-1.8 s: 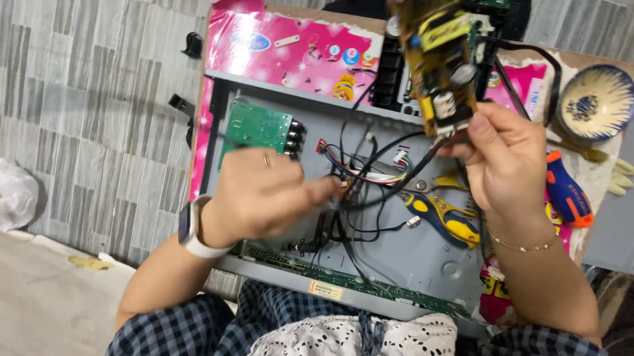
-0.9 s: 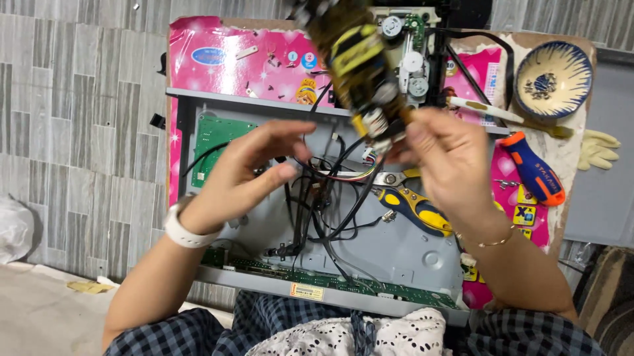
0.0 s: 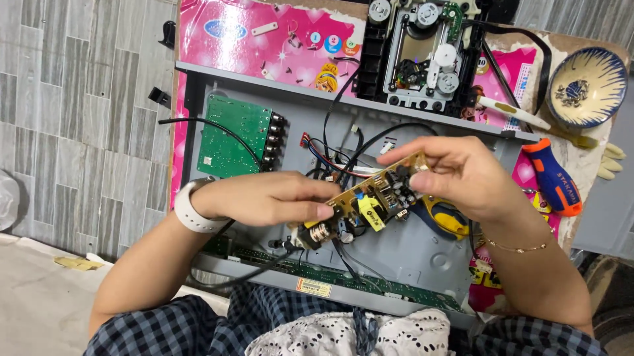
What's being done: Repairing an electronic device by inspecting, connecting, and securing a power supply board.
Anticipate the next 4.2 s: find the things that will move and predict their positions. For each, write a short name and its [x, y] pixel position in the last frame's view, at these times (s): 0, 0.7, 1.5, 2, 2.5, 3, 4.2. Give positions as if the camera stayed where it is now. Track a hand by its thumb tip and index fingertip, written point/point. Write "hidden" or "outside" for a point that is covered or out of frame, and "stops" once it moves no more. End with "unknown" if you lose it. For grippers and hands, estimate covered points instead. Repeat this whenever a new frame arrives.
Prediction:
tan power supply circuit board: [365, 203] [427, 137] [399, 163] [397, 161] [395, 157] [390, 156] [392, 161]
black power cord with strain relief and white connector: [203, 272] [287, 160] [237, 115] [238, 131] [239, 129] [252, 95] [266, 180]
left hand: [331, 216]/[327, 222] [278, 187]/[279, 150] [348, 165]/[358, 130] [347, 164]/[356, 133] [348, 162]/[355, 132] [349, 169]/[351, 137] [355, 198]/[348, 155]
right hand: [408, 184]/[382, 161] [494, 140]/[483, 121] [458, 165]/[444, 144] [453, 166]/[442, 143] [450, 161]/[442, 135] [407, 181]/[417, 178] [419, 172]/[424, 180]

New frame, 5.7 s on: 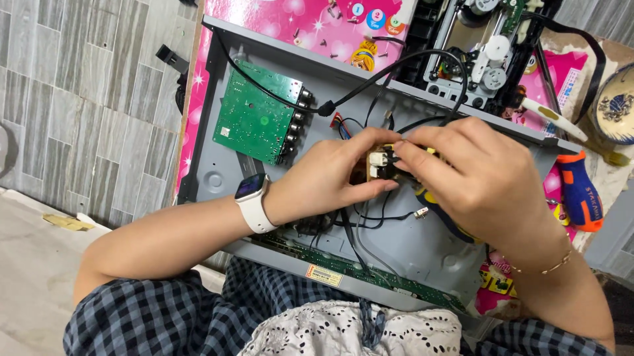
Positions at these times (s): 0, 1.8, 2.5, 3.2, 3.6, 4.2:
tan power supply circuit board: [386, 163] [423, 153] stops
black power cord with strain relief and white connector: [371, 81] [390, 29] [368, 140] [337, 114] [357, 115] [336, 120]
left hand: [394, 188]/[396, 142] [382, 170]/[379, 52] [367, 131]/[382, 104] [318, 80]/[311, 65] [306, 66]/[301, 58] [340, 85]/[347, 71]
right hand: [411, 149]/[406, 146] outside [453, 270]/[440, 260] [493, 194]/[496, 184] [511, 186]/[518, 187] [547, 193]/[547, 186]

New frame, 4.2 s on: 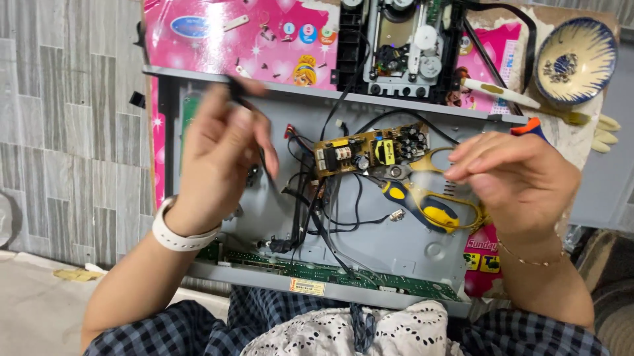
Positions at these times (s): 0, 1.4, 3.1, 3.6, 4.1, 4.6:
black power cord with strain relief and white connector: [260, 143] [433, 93] [140, 132] hidden hidden hidden
left hand: [252, 112]/[260, 96] [219, 100]/[236, 70] [146, 156]/[144, 150] [205, 153]/[195, 120] [355, 172]/[354, 123] [341, 170]/[337, 140]
right hand: [473, 174]/[475, 167] [594, 94]/[590, 94] [528, 144]/[516, 131] [400, 175]/[407, 147] [385, 168]/[388, 134] [388, 190]/[407, 136]

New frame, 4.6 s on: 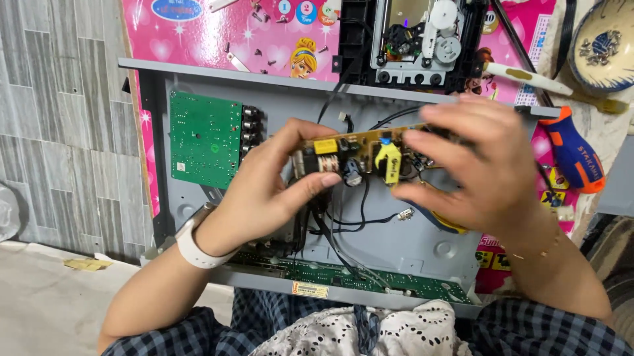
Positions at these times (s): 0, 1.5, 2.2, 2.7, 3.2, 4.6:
tan power supply circuit board: [371, 156] [381, 144] [396, 134] [395, 135] [390, 146] [393, 140]
left hand: [336, 176]/[332, 140] [322, 176]/[316, 128] [308, 165]/[319, 111] [308, 161]/[318, 118] [314, 157]/[308, 129] [316, 180]/[306, 154]
right hand: [390, 196]/[412, 135] [467, 163]/[458, 100] [472, 145]/[472, 108] [470, 151]/[473, 110] [463, 166]/[471, 129] [520, 139]/[470, 99]

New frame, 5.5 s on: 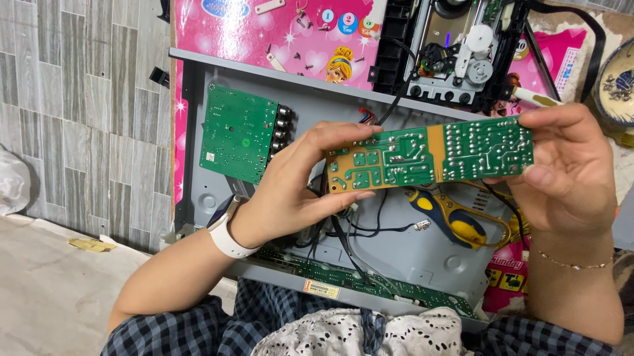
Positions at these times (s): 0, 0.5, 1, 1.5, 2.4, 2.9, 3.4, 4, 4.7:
tan power supply circuit board: [430, 155] [430, 160] [428, 156] [433, 146] [410, 149] [414, 150] [412, 146] [410, 146] [392, 162]
left hand: [370, 196]/[365, 133] [362, 196]/[353, 135] [362, 191]/[353, 119] [349, 149]/[371, 131] [346, 144]/[347, 143] [331, 127]/[351, 137] [343, 148]/[348, 147] [342, 156]/[346, 146] [340, 144]/[344, 133]
right hand: [527, 171]/[526, 121] [529, 179]/[536, 126] [536, 192]/[535, 127] [526, 145]/[519, 145] [488, 149]/[489, 178] [491, 146]/[491, 174] [495, 143]/[493, 172] [496, 145]/[494, 169] [465, 194]/[461, 218]

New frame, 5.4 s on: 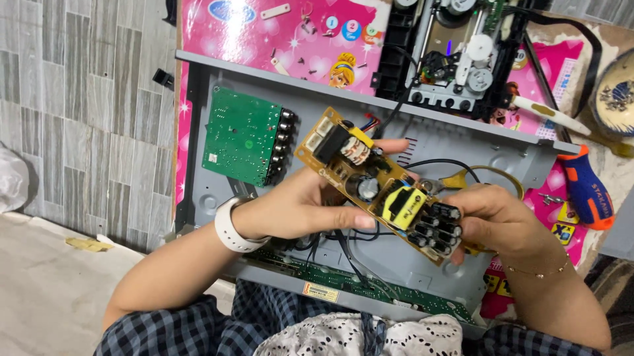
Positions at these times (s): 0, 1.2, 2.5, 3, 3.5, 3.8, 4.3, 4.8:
tan power supply circuit board: [380, 188] [403, 217] [401, 214] [388, 188] [395, 188] [393, 191] [390, 205] [392, 202]
left hand: [373, 226]/[403, 144] [387, 249]/[404, 186] [389, 234]/[405, 183] [384, 232]/[385, 162] [392, 229]/[395, 163] [391, 227]/[392, 167] [378, 192]/[403, 175] [375, 195]/[394, 170]
right hand: [459, 226]/[445, 248] [418, 237]/[426, 217] [417, 229]/[421, 217] [415, 246]/[417, 188] [396, 232]/[411, 204] [403, 232]/[416, 208] [417, 218]/[423, 204] [420, 207]/[429, 199]

